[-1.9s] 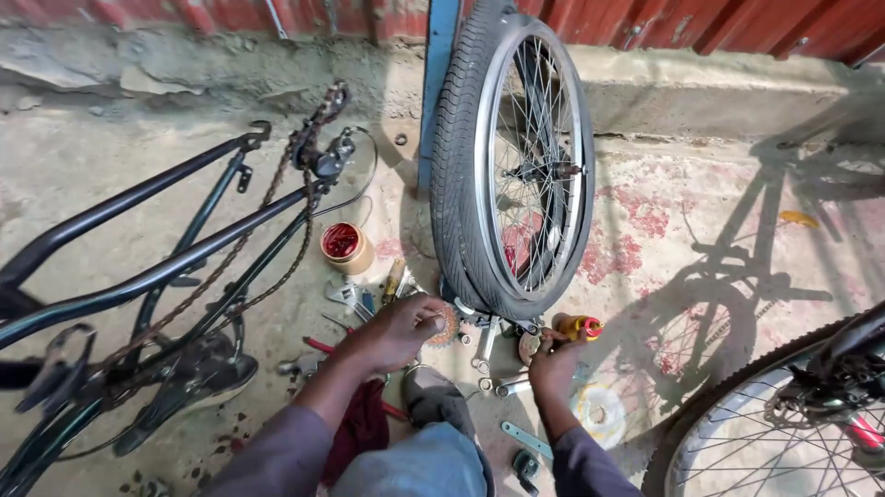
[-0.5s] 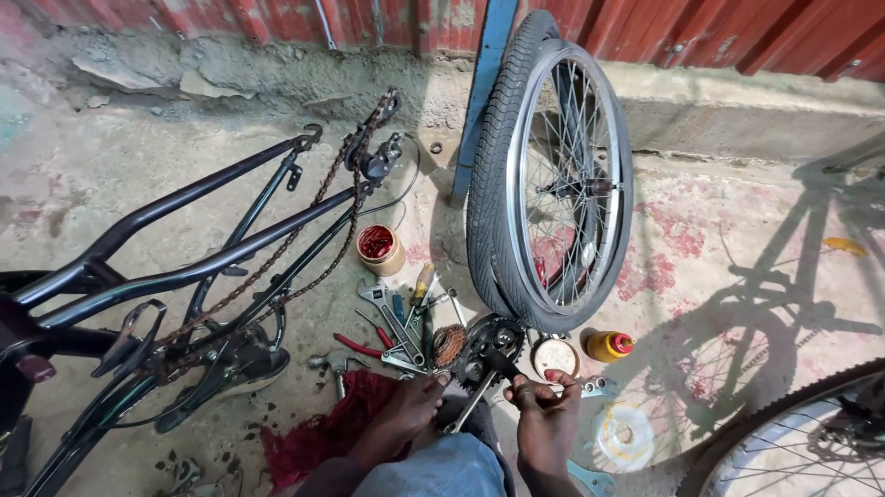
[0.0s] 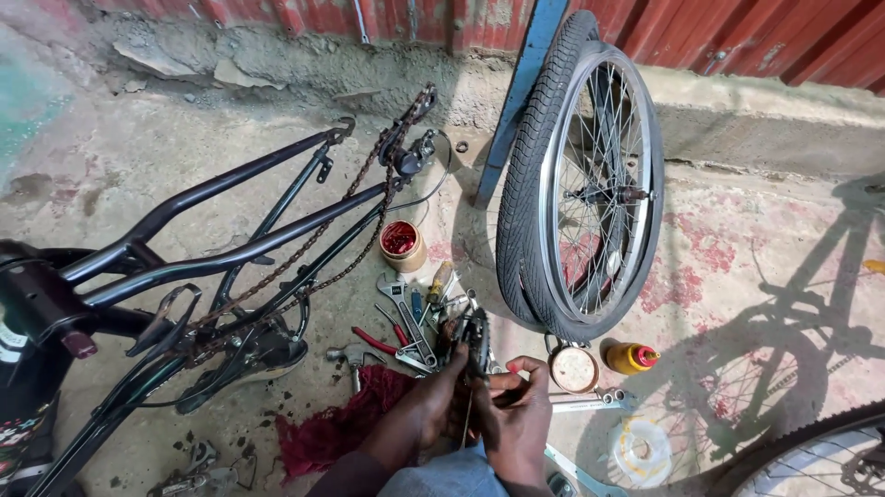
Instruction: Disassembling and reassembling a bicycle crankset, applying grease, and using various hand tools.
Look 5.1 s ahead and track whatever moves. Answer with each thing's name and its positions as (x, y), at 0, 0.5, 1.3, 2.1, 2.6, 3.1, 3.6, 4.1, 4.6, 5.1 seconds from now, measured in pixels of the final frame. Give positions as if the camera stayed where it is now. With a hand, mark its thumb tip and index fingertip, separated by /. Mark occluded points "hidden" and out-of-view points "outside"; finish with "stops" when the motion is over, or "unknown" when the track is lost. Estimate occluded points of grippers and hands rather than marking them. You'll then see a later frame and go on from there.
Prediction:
black crankset with chainrings: (476, 345) (404, 356) (402, 359) (366, 342) (120, 399) outside outside (77, 319) (52, 386) outside
left hand: (458, 344)/(480, 385) (413, 360)/(438, 365) (404, 359)/(424, 365) (357, 407)/(339, 397) outside (5, 442)/outside (37, 447)/(24, 374) outside (59, 420)/(20, 367) outside
right hand: (478, 388)/(510, 370) (439, 387)/(441, 332) (473, 414)/(463, 376) (445, 307)/(477, 252) (52, 274)/(106, 156) outside outside/(41, 188) (91, 227)/(187, 118) (8, 310)/(119, 187) outside/(2, 180)

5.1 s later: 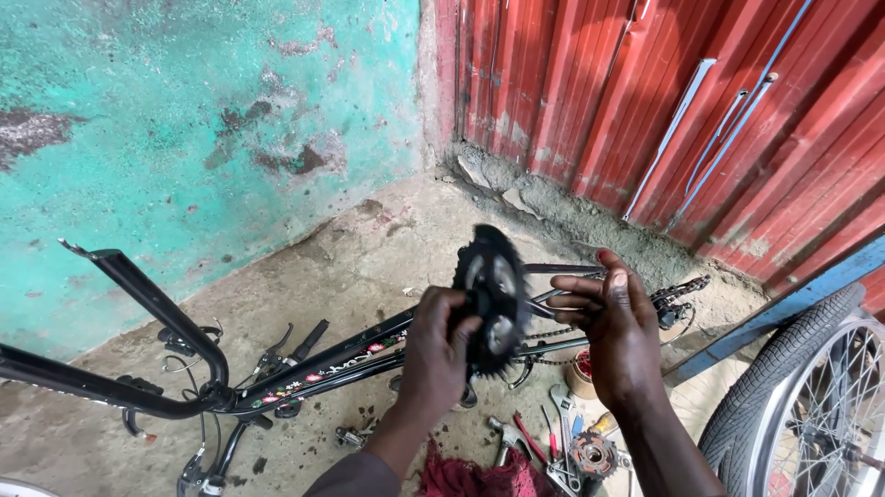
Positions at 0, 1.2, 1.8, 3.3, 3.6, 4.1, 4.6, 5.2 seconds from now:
black crankset with chainrings: (492, 300) (452, 291) (465, 296) (514, 300) stops
left hand: (474, 317)/(465, 305) (455, 310)/(460, 300) (457, 311)/(458, 295) (508, 342)/(487, 307) (503, 348)/(489, 318) (511, 353)/(491, 321) (476, 346)/(481, 297) (505, 345)/(493, 331)
right hand: (622, 274)/(599, 252) (497, 342)/(534, 266) (522, 319)/(556, 276) (546, 303)/(564, 278) (548, 304)/(564, 279) (550, 305)/(567, 280) (546, 307)/(564, 280) (554, 305)/(572, 283)

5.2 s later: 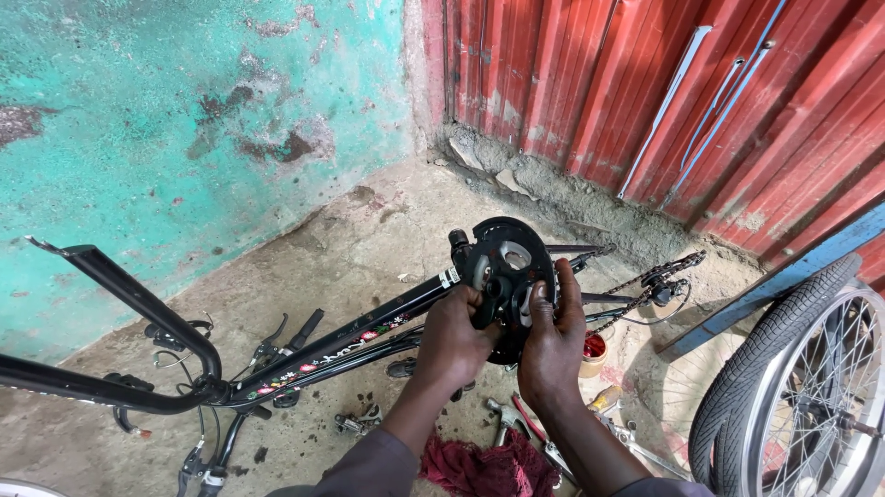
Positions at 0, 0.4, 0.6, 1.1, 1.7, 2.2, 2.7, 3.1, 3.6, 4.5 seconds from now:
left hand: (497, 329)/(485, 316) (467, 299)/(477, 309) (470, 301)/(464, 298) (403, 272)/(398, 268) (478, 293)/(495, 312) (411, 278)/(385, 239) (484, 291)/(476, 306) (441, 283)/(442, 286) (510, 313)/(502, 249) unknown
right hand: (545, 287)/(564, 263) (525, 294)/(554, 264) (533, 288)/(558, 260) (563, 275)/(578, 249) (538, 290)/(564, 255) (568, 277)/(574, 253) (556, 277)/(552, 253) (561, 281)/(557, 256) (544, 301)/(539, 266) (521, 299)/(548, 224)

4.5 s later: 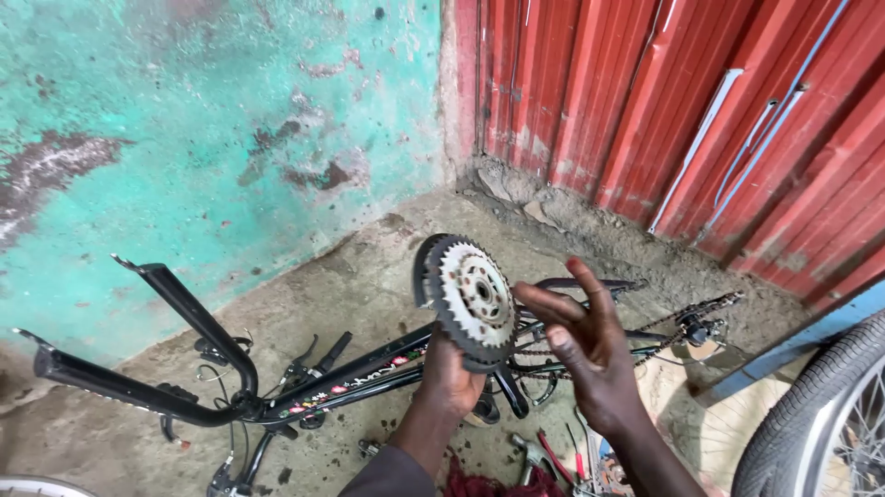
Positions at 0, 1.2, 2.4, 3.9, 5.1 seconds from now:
right hand: (551, 332)/(577, 258) (447, 396)/(470, 319) (531, 336)/(528, 314) (494, 343)/(476, 300) (512, 341)/(466, 308)

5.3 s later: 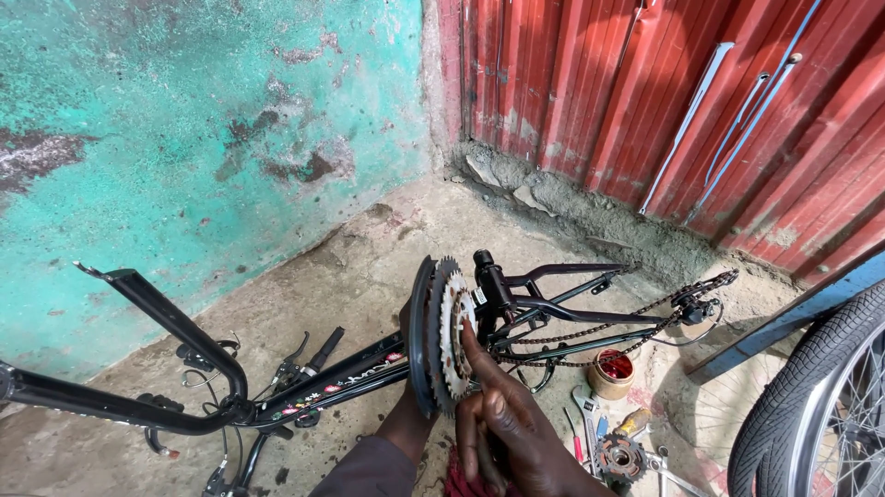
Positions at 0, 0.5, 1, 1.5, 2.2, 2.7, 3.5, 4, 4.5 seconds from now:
black crankset with chainrings: hidden hidden hidden hidden hidden (467, 468) (471, 447) (474, 390) (479, 346)
dark red rag: (465, 482) (465, 482) (465, 482) (465, 482) (465, 482) outside outside outside outside
right hand: (489, 388)/(458, 322) (526, 362)/(487, 324) (483, 402)/(475, 356) (512, 419)/(501, 360) outside/(495, 469) outside outside outside/(551, 491) (558, 416)/(563, 370)

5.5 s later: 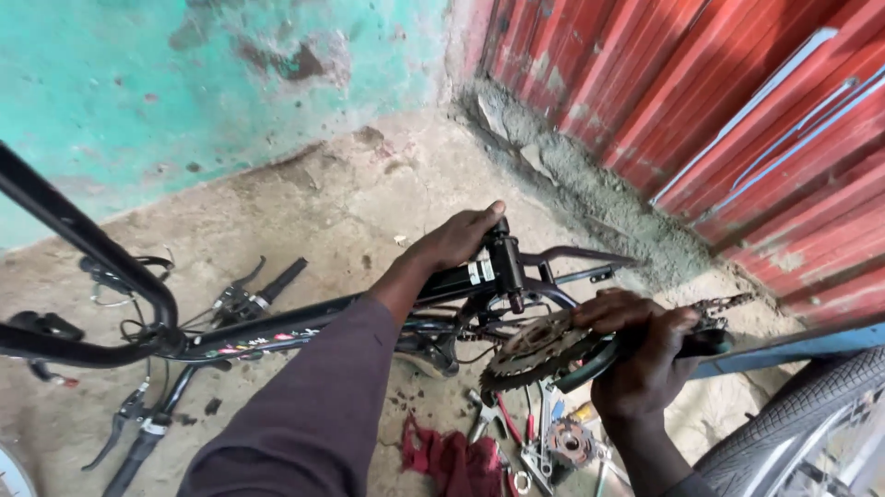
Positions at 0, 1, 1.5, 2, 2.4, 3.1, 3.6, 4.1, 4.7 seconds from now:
black crankset with chainrings: (556, 352) (530, 320) (526, 315) (519, 306) (516, 299) (487, 291) (498, 298) stops
dark red rag: (456, 461) (456, 461) (456, 461) (456, 461) (456, 461) (456, 461) (456, 461) (444, 469) outside
left hand: (495, 204)/(501, 237) (514, 210)/(472, 247) (514, 212)/(476, 246) (504, 205)/(493, 228) (502, 205)/(494, 249) (492, 225)/(475, 201) (490, 225)/(475, 208) stops
right hand: (697, 317)/(605, 337) (635, 273)/(583, 302) (645, 274)/(633, 297) (641, 264)/(605, 270) (619, 286)/(584, 280) (512, 295)/(559, 267) (504, 307)/(552, 262) (461, 464)/(484, 432) outside

